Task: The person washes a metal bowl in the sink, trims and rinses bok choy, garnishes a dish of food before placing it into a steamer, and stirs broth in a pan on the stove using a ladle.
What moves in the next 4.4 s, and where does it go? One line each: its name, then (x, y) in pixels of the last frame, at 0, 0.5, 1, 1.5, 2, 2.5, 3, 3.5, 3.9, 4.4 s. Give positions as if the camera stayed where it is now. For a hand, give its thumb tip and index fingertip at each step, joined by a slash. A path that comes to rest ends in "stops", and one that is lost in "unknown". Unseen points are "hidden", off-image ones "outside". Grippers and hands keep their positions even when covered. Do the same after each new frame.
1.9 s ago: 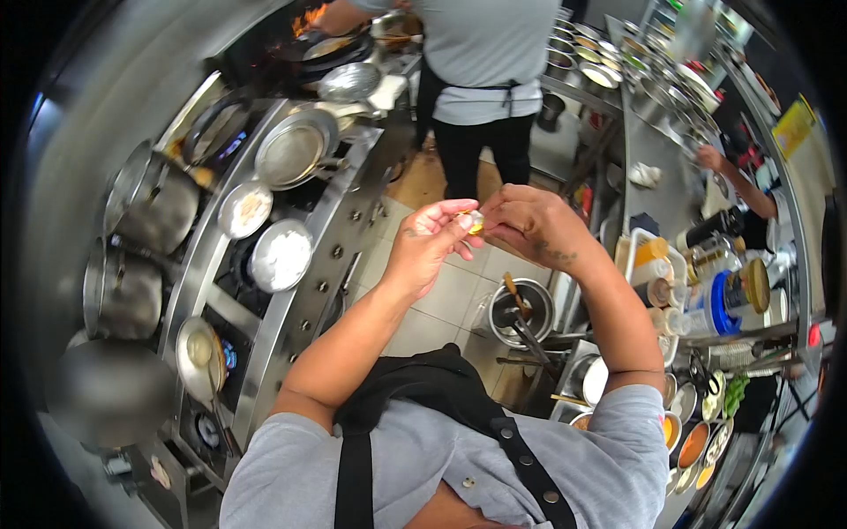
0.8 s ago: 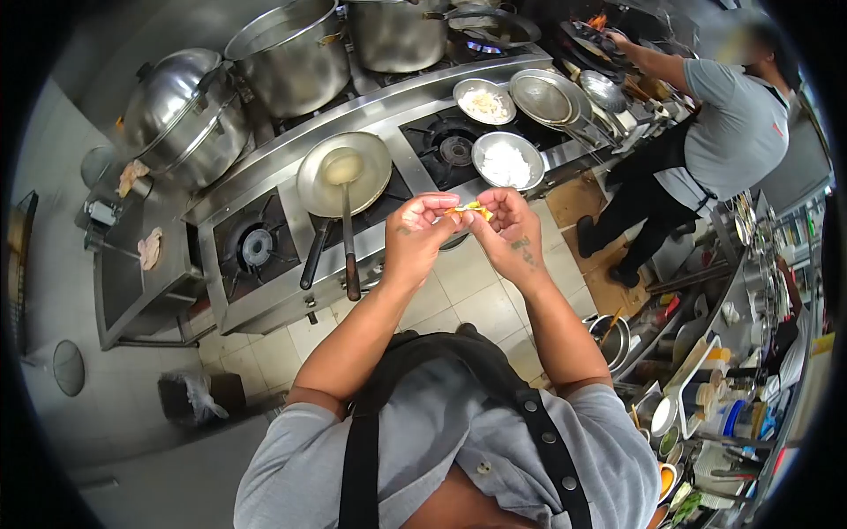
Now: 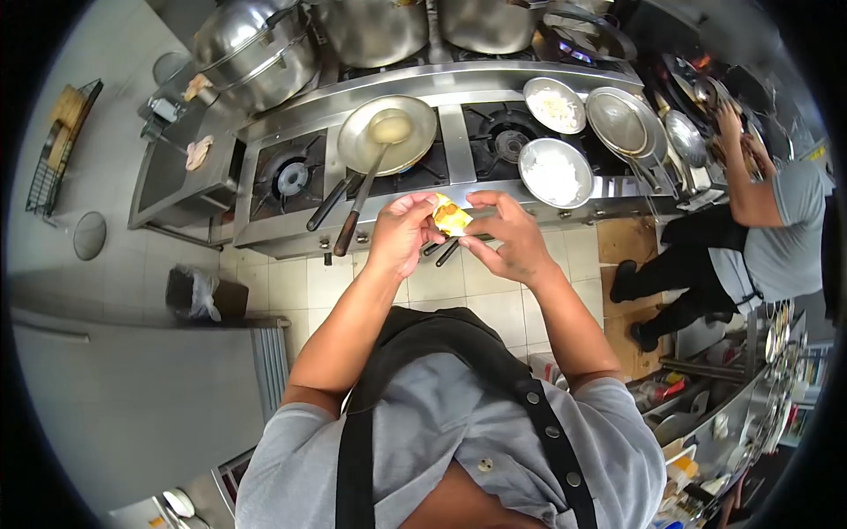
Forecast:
yellow foil wrapper: (450, 217) (411, 220) (350, 168) (284, 182) (177, 272) (152, 288) hidden hidden hidden hidden
left hand: (432, 197)/(440, 198) (405, 217)/(404, 205) (344, 162)/(345, 156) (276, 185)/(280, 180) (173, 285)/(176, 280) (159, 293)/(166, 301) (267, 334)/(275, 338) (372, 339)/(376, 347) (522, 199)/(512, 200) (534, 171)/(530, 172)
right hand: (471, 237)/(471, 227) (422, 226)/(411, 209) (355, 170)/(356, 162) (391, 144)/(400, 134) (521, 173)/(528, 173) (493, 142)/(506, 138) (549, 151)/(560, 131) (559, 186)/(573, 185) (561, 190)/(574, 181) (596, 136)/(591, 139)

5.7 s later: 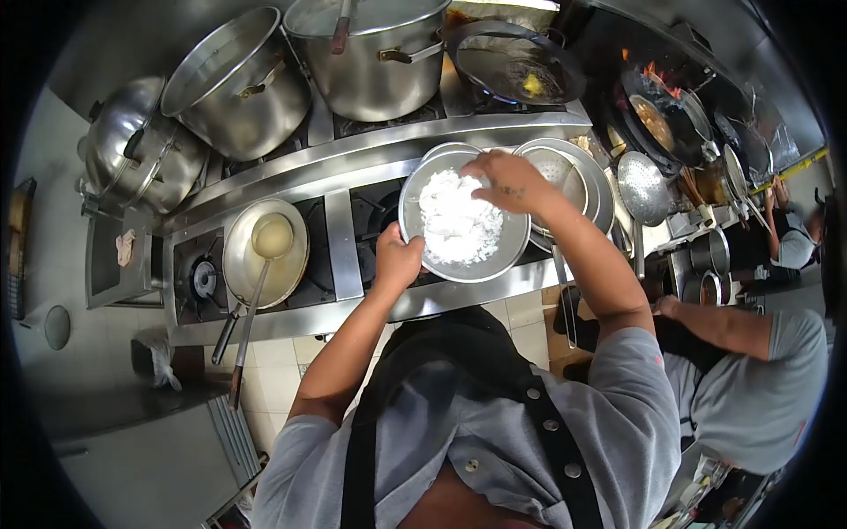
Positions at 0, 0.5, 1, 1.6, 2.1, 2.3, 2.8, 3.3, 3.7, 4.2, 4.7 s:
metal mixing bowl: (464, 217) (474, 209) (500, 161) (472, 184) (458, 252) (454, 255) (474, 179) (454, 183) (459, 195) (449, 247) (468, 209)
flour-coated food piece: hidden (468, 220) (528, 67) (529, 74) stops
flour-coated food piece: hidden hidden hidden hidden hidden hidden (507, 92) (555, 80) hidden hidden hidden
left hand: (420, 242)/(421, 230) (427, 227)/(427, 222) (463, 179)/(460, 174) (430, 207)/(429, 201) (409, 257)/(409, 254) (403, 258)/(403, 255) (428, 193)/(427, 191) (414, 209)/(412, 201) (411, 218)/(410, 208) (395, 256)/(396, 249) (413, 217)/(414, 212)
right hand: (477, 197)/(467, 172) (469, 233)/(471, 209) (536, 67)/(544, 58) (506, 57)/(507, 50) (433, 232)/(430, 215) (432, 219)/(436, 207) (521, 84)/(528, 87) (557, 69)/(566, 69) (521, 87)/(524, 79) (433, 249)/(430, 214) (488, 201)/(482, 179)

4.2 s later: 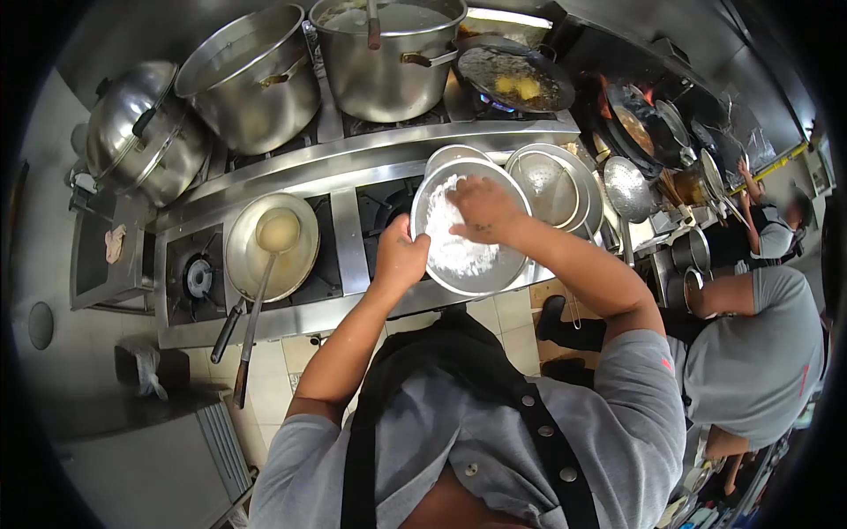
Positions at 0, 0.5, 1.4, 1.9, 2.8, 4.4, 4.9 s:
metal mixing bowl: (471, 227) (487, 194) (470, 151) (477, 190) (504, 138) (488, 194) (485, 157)
flour-coated food piece: hidden (500, 175) (491, 76) hidden hidden hidden hidden
flour-coated food piece: hidden hidden hidden hidden hidden (497, 200) (544, 80)
left hand: (423, 235)/(422, 230) (438, 200)/(439, 196) (432, 169)/(430, 166) (426, 199)/(427, 195) (464, 147)/(463, 143) (445, 202)/(444, 198) (445, 181)/(441, 171)
right hand: (456, 231)/(452, 200) (506, 187)/(499, 168) (493, 54)/(493, 49) (485, 190)/(467, 172) (538, 71)/(545, 57) (497, 213)/(493, 190) (545, 79)/(554, 75)

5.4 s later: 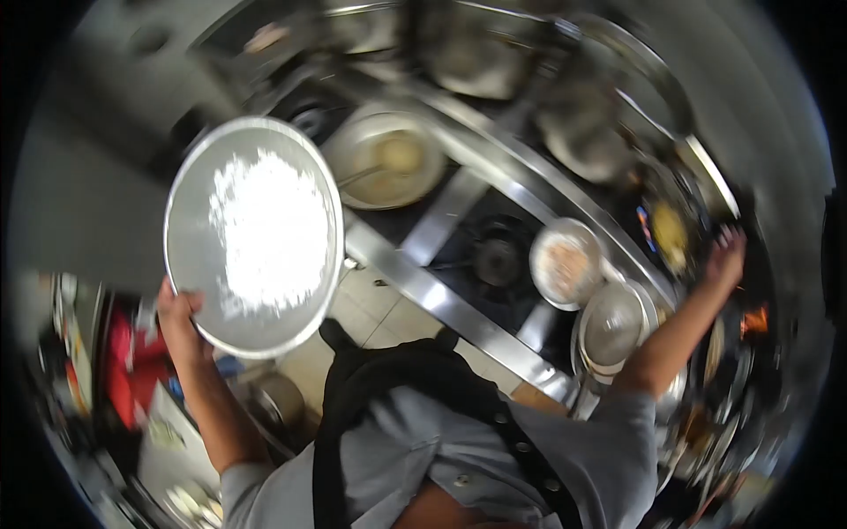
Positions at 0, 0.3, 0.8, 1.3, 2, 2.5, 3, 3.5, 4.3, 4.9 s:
metal mixing bowl: (254, 237) (121, 263) (136, 221) (169, 113) (185, 81) (215, 44) (251, 13) (278, 14) (276, 24) (275, 24)
left hand: (195, 297)/(193, 266) (117, 313)/(111, 301) (123, 253)/(124, 244) (150, 134)/(155, 131) (172, 95)/(177, 95) (200, 56)/(200, 56) (236, 17)/(237, 19) (265, 18)/(269, 19) (262, 28)/(266, 27) (262, 28)/(269, 25)
right hand: (732, 234)/(728, 226) (585, 102)/(562, 94) (240, 11)/(226, 19) (235, 13)/(223, 20) (260, 33)/(254, 38) (256, 4)/(255, 6) outside (279, 21)/(285, 22) (265, 33)/(269, 37) (261, 32)/(261, 36)

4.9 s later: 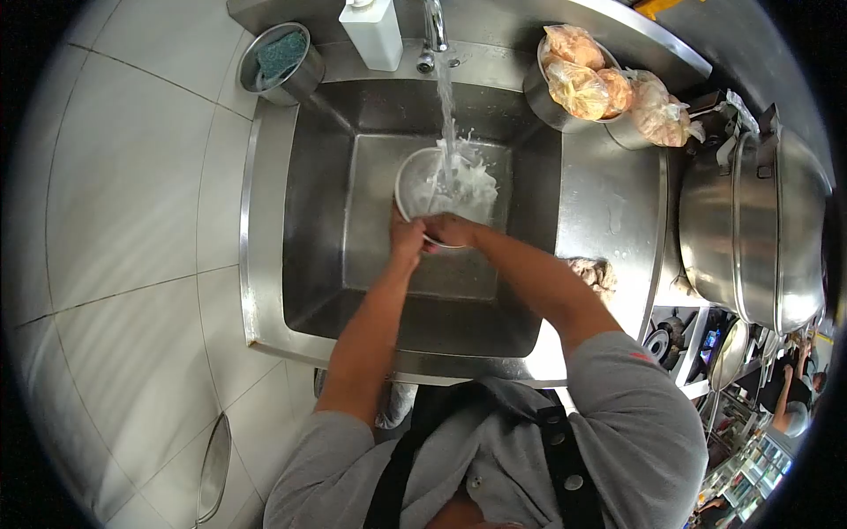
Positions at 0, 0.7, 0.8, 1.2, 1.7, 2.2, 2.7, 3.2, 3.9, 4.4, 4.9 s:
metal mixing bowl: (441, 196) (453, 163) (459, 152) (474, 194) (429, 184) (460, 173) (471, 192) (453, 210) (490, 194) (500, 218) (559, 315)
pinkish cleaning cloth: (593, 278) (593, 278) (593, 278) (593, 278) (593, 278) (593, 278) (578, 283) (612, 180) (564, 339) (578, 317) (594, 323)
left hand: (422, 226)/(409, 196) (403, 144)/(398, 159) (432, 145)/(416, 154) (436, 226)/(431, 207) (397, 198)/(400, 197) (417, 171)/(431, 139) (403, 201)/(426, 172) (372, 228)/(387, 193) (413, 216)/(407, 186) (413, 252)/(395, 222) (397, 94)/(401, 87)
right hand: (428, 235)/(418, 234) (456, 170)/(458, 165) (455, 175)/(457, 167) (440, 197)/(444, 188) (462, 222)/(468, 199) (540, 275)/(552, 243) (568, 310)/(594, 276) (604, 210)/(612, 185) (572, 372)/(579, 347) (579, 349)/(593, 319) (588, 336)/(617, 304)

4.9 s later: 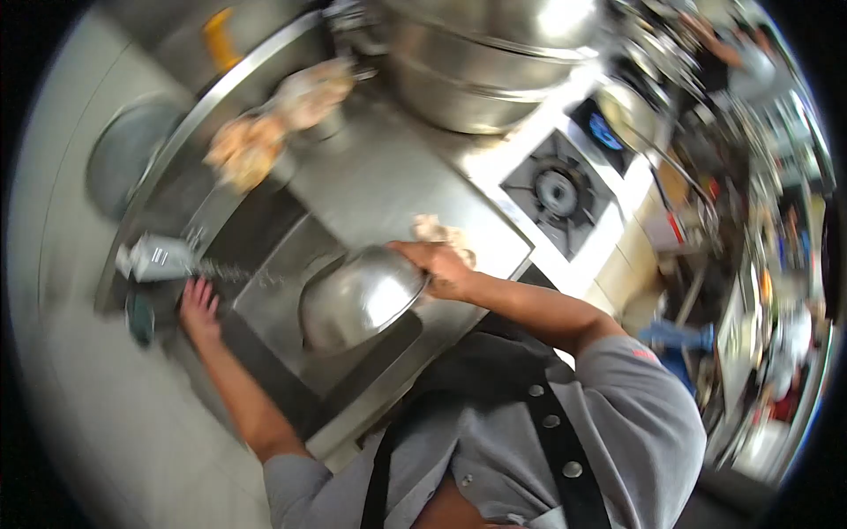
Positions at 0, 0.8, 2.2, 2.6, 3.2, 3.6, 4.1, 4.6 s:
metal mixing bowl: (361, 299) (516, 230) (661, 290) (660, 334) (659, 373) (659, 390) (666, 400) (666, 404)
left hand: (188, 284)/(193, 274) (207, 272)/(180, 267) (510, 212)/(485, 201) (726, 207)/(724, 187) (744, 273)/(743, 266) (754, 289)/(755, 286) (745, 327)/(747, 324) (734, 357)/(736, 354)
right hand: (414, 281)/(393, 243) (550, 261)/(541, 266) (668, 312)/(663, 316) (657, 351)/(653, 350) (650, 383)/(646, 382) (652, 400)/(647, 399) (659, 405)/(655, 405) (660, 410)/(657, 408)

